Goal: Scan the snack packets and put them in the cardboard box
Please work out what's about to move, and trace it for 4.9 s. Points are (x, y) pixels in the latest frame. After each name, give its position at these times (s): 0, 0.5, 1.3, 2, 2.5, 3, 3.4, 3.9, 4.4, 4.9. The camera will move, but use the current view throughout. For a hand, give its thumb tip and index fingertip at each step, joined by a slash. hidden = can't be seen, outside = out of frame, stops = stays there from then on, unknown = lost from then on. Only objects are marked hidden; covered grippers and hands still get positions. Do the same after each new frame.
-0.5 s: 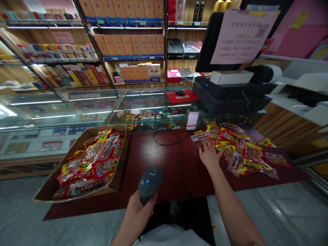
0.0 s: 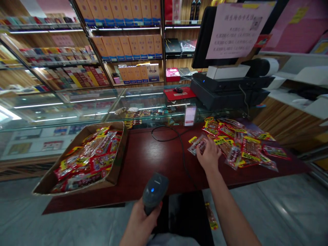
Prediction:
handheld barcode scanner: (155, 192) (140, 192) (129, 182) (140, 178) (142, 179) (141, 179) (135, 178) (132, 179) (143, 177) (143, 181)
clear snack packet with dark red label: (198, 146) (199, 146) (199, 146) (166, 149) (166, 152) (166, 153) (160, 149) hidden hidden hidden
long yellow-ended snack stick packet: hidden hidden hidden (202, 150) (202, 150) (202, 150) (202, 150) (202, 150) (201, 150) (164, 157)
left hand: (163, 202)/(159, 208) (149, 202)/(144, 209) (136, 188)/(133, 195) (145, 186)/(143, 191) (146, 189)/(144, 193) (147, 187)/(143, 194) (142, 184)/(138, 192) (142, 184)/(137, 194) (150, 184)/(146, 192) (146, 192)/(145, 195)
right hand: (199, 147)/(204, 139) (197, 148)/(204, 139) (200, 151)/(200, 140) (165, 156)/(167, 150) (167, 153)/(169, 151) (166, 154)/(169, 151) (162, 149)/(163, 147) (155, 143)/(154, 138) (200, 152)/(203, 147) (170, 157)/(166, 149)

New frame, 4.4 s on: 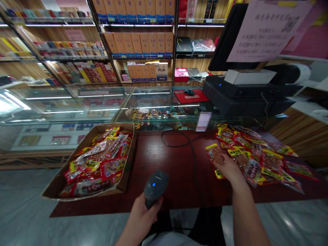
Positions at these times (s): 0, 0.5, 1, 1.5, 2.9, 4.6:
handheld barcode scanner: (156, 188) (156, 193) (157, 195) (148, 192) (157, 187) (146, 187)
long yellow-ended snack stick packet: (216, 161) (178, 167) (181, 164) (170, 157) (110, 151) (110, 151)
left hand: (165, 198)/(158, 205) (160, 206)/(158, 210) (159, 211)/(161, 213) (155, 204)/(150, 210) (163, 196)/(159, 204) (154, 197)/(149, 204)
right hand: (213, 162)/(216, 157) (184, 167)/(179, 158) (187, 165)/(182, 158) (173, 157)/(173, 150) (229, 139)/(231, 134) (238, 167)/(236, 155)

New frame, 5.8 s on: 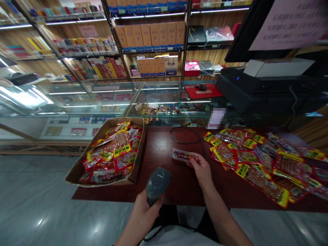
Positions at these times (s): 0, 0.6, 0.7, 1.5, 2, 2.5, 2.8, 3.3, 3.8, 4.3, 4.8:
handheld barcode scanner: (157, 185) (148, 186) (147, 186) (157, 183) (162, 186) (167, 192) (166, 191) (155, 190) (155, 189) (166, 187) (162, 187)
clear snack packet with dark red label: (185, 156) (133, 135) (131, 133) (131, 133) (131, 133) (131, 133) (131, 133) (131, 133) hidden hidden hidden
yellow-ended snack stick packet: (225, 154) (225, 154) (225, 154) (222, 153) (190, 160) (188, 161) (185, 163) (169, 155) (117, 143) stops
red-edged snack pouch: hidden hidden hidden hidden (226, 155) (226, 155) (226, 155) (226, 155) (226, 155) (221, 153) (201, 153)
left hand: (164, 197)/(161, 201) (156, 196)/(153, 203) (156, 193)/(153, 201) (166, 192)/(162, 199) (167, 197)/(163, 202) (167, 206)/(170, 205) (167, 205)/(171, 204) (158, 203)/(157, 205) (161, 201)/(157, 206) (169, 199)/(166, 203) (167, 198)/(163, 203)
right hand: (190, 156)/(190, 154) (135, 138)/(136, 132) (146, 144)/(147, 134) (226, 153)/(218, 144) (192, 153)/(188, 148) (187, 154)/(182, 149) (185, 155)/(179, 150) (169, 147)/(164, 145) (178, 141)/(175, 137) (222, 157)/(222, 151) (203, 156)/(203, 145)

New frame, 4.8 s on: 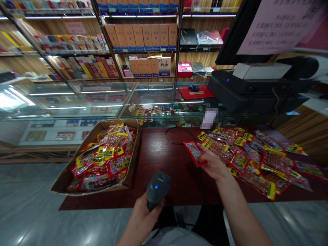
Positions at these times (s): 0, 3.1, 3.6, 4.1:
red-edged snack pouch: (195, 153) (107, 161) stops
long yellow-ended snack stick packet: (215, 147) (194, 149) (191, 150) (185, 154)
right hand: (198, 156)/(197, 145) (194, 151)/(196, 151) (191, 154)/(192, 152) (184, 159)/(183, 157)

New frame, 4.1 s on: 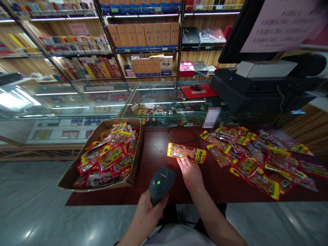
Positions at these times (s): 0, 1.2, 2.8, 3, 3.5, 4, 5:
handheld barcode scanner: (161, 185) (160, 179) (163, 189) (158, 188) (151, 189) (168, 182) (162, 185)
long yellow-ended snack stick packet: (187, 152) (98, 152) stops
small yellow-ended snack packet: (219, 156) (217, 153) (181, 162) (174, 149) (123, 136) (131, 128) (131, 128)
yellow-ended snack stick packet: (215, 142) (215, 142) (215, 142) (215, 142) (215, 142) (214, 140) (214, 155)
left hand: (168, 196)/(163, 201) (168, 188)/(163, 193) (164, 202)/(165, 205) (160, 201)/(161, 200) (154, 202)/(153, 204) (174, 192)/(171, 196) (168, 195)/(165, 199)
right hand: (186, 157)/(185, 155) (219, 156)/(223, 152) (184, 167)/(180, 154) (176, 154)/(174, 142) (129, 140)/(127, 132) (222, 147)/(221, 141) (218, 158)/(216, 154)

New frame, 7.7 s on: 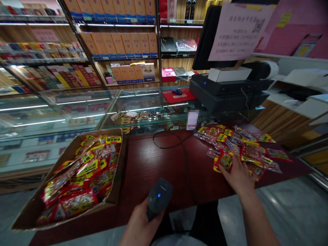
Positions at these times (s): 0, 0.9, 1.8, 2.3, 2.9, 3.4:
handheld barcode scanner: (159, 198) hidden (157, 199) (141, 199) (147, 196) (149, 196)
red snack pouch with yellow print: (225, 162) (170, 162) (171, 160) (149, 155) (93, 154) (93, 154)
right hand: (222, 163)/(231, 156) (175, 160)/(174, 159) (177, 158)/(177, 159) (156, 150)/(157, 151) (218, 160)/(218, 154) (229, 171)/(233, 171)

